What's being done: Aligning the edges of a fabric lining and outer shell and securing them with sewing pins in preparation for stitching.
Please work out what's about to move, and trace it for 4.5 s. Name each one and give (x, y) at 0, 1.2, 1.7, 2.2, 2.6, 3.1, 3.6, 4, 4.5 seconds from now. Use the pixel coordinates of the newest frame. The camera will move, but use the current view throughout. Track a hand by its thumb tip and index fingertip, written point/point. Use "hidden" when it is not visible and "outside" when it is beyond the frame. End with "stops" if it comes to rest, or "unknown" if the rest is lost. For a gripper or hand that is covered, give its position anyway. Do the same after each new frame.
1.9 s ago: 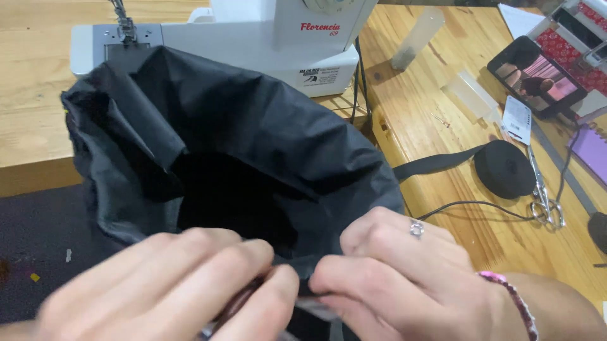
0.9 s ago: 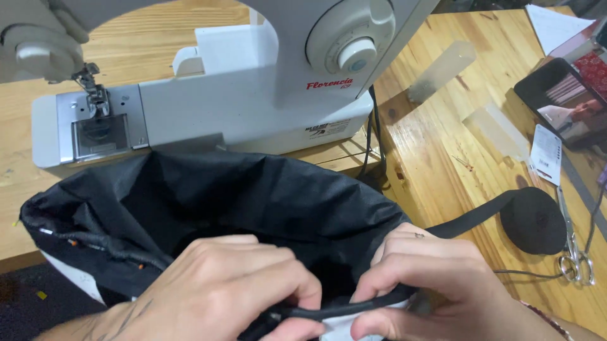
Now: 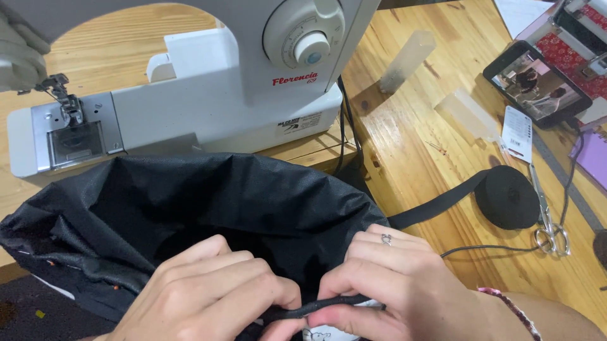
black-lined printed fabric bag: (199, 237) (196, 256) (197, 253) (202, 256) (200, 253) (209, 248) (213, 245) (210, 248) (208, 247)
left hand: (303, 313)/(285, 304) outside/(256, 338) (300, 340)/(298, 286) (278, 325)/(283, 318) (305, 326)/(304, 300) (304, 310)/(294, 301) (303, 304)/(293, 294) (315, 315)/(295, 299) (315, 311)/(301, 297)
right hand: (312, 317)/(329, 297) (314, 320)/(333, 293) (320, 317)/(334, 295) (325, 323)/(339, 299) (337, 335)/(339, 304) (342, 327)/(350, 304) (361, 302)/(355, 309) (356, 287)/(348, 296) (341, 307)/(331, 293)

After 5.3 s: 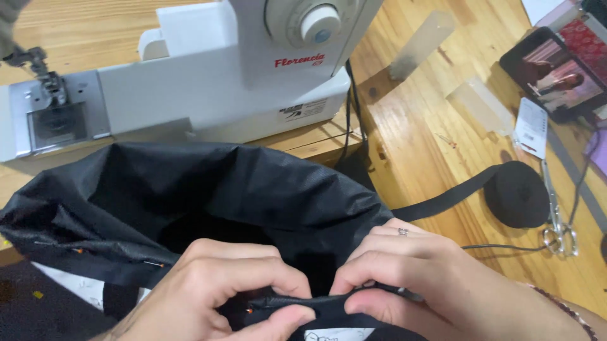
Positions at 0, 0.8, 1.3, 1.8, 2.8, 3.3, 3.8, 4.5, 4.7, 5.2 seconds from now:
black-lined printed fabric bag: (199, 237) (256, 206) (229, 224) (224, 222) (211, 228) (203, 230) (204, 233) (214, 229) (213, 230) (219, 229)
orange-headed sewing pin: (448, 143) (445, 141) (451, 138) (426, 169) (333, 285) (327, 284) (329, 293) (330, 298) (331, 300) (332, 309)
left hand: (312, 318)/(305, 305) (315, 269)/(302, 294) (333, 285)/(312, 285) (327, 280)/(315, 277) (316, 287)/(304, 284) (306, 291)/(300, 281) (313, 306)/(303, 295) (307, 310)/(311, 301) (308, 315)/(313, 304) (313, 314)/(321, 305)
right hand: (352, 307)/(340, 297) (453, 143)/(456, 148) (463, 135)/(461, 141) unknown

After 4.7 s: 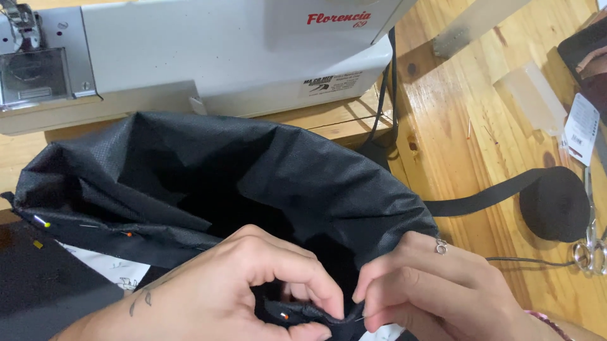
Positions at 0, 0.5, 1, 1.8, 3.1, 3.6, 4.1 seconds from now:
black-lined printed fabric bag: (223, 220) (229, 218) (222, 226) (228, 247) (237, 329) outside outside
orange-headed sewing pin: (359, 319) (359, 328) (364, 338) (373, 327) outside hidden hidden
left hand: (332, 337)/(338, 322) (338, 335)/(349, 325) (329, 339)/(351, 333) outside/(319, 332) outside outside outside
right hand: (380, 309)/(376, 316) (357, 317)/(372, 321) outside/(381, 311) (396, 311)/(402, 310) outside outside outside

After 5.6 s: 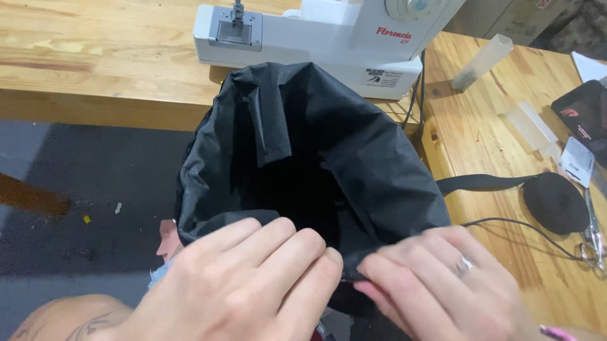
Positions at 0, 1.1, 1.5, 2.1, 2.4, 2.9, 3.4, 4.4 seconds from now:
black-lined printed fabric bag: (308, 194) (320, 114) (305, 107) (304, 102) (299, 99) (298, 100) (300, 97) (311, 99)
left hand: (331, 277)/(312, 272) (356, 142)/(354, 134) (367, 131)/(366, 114) (364, 130)/(360, 122) (363, 125)/(359, 120) (356, 128)/(359, 124) (361, 128)/(359, 126) (359, 134)/(356, 133)
right hand: (357, 279)/(370, 270) (371, 147)/(378, 148) (370, 151)/(377, 154) (371, 149)/(374, 139) (373, 141)/(368, 136) (370, 140)/(380, 149) (372, 134)/(374, 139) (468, 136)/(476, 151)

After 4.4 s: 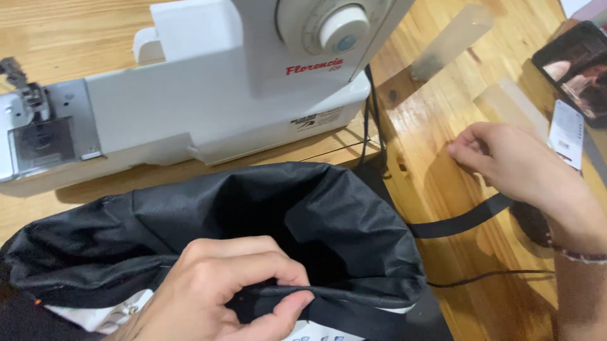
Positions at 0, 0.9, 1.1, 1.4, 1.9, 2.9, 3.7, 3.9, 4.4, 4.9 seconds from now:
black-lined printed fabric bag: (218, 251) (212, 253) (213, 251) (209, 248) (205, 249) (206, 248) (213, 254) (213, 255) (214, 260) (216, 260)
orange-headed sewing pin: (450, 149) (320, 301) (320, 295) (316, 296) (315, 307) hidden hidden hidden hidden hidden
left hand: (309, 294)/(304, 291) (309, 296)/(303, 288) (308, 292)/(303, 285) (309, 294)/(300, 284) (304, 300)/(286, 300) (278, 322)/(285, 320) outside/(302, 340) outside outside outside
right hand: (448, 148)/(459, 163) (330, 307)/(322, 309) (328, 300)/(325, 299) (326, 324)/(323, 304) (326, 317)/(321, 309) (349, 295)/(332, 325) (322, 333)/outside (318, 335)/outside outside (317, 339)/outside

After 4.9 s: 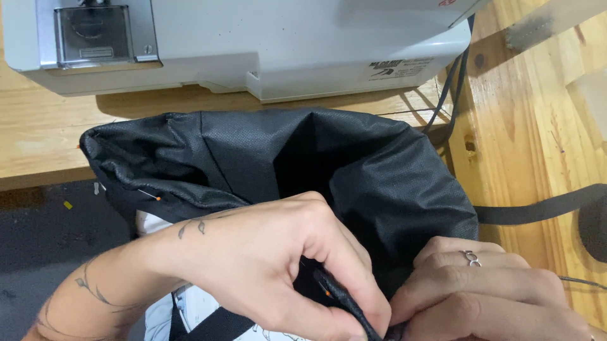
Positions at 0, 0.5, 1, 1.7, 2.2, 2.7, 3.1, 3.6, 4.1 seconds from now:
black-lined printed fabric bag: (283, 213) (280, 220) (281, 282) outside outside (239, 331) (236, 199) (250, 157) (240, 156)
left hand: (365, 335)/(383, 335) outside/(389, 339) outside unknown
right hand: (418, 330)/outside outside outside outside outside (350, 306)/(339, 260) (315, 274)/(328, 245) (315, 212)/(289, 186) (279, 237)/(291, 216)

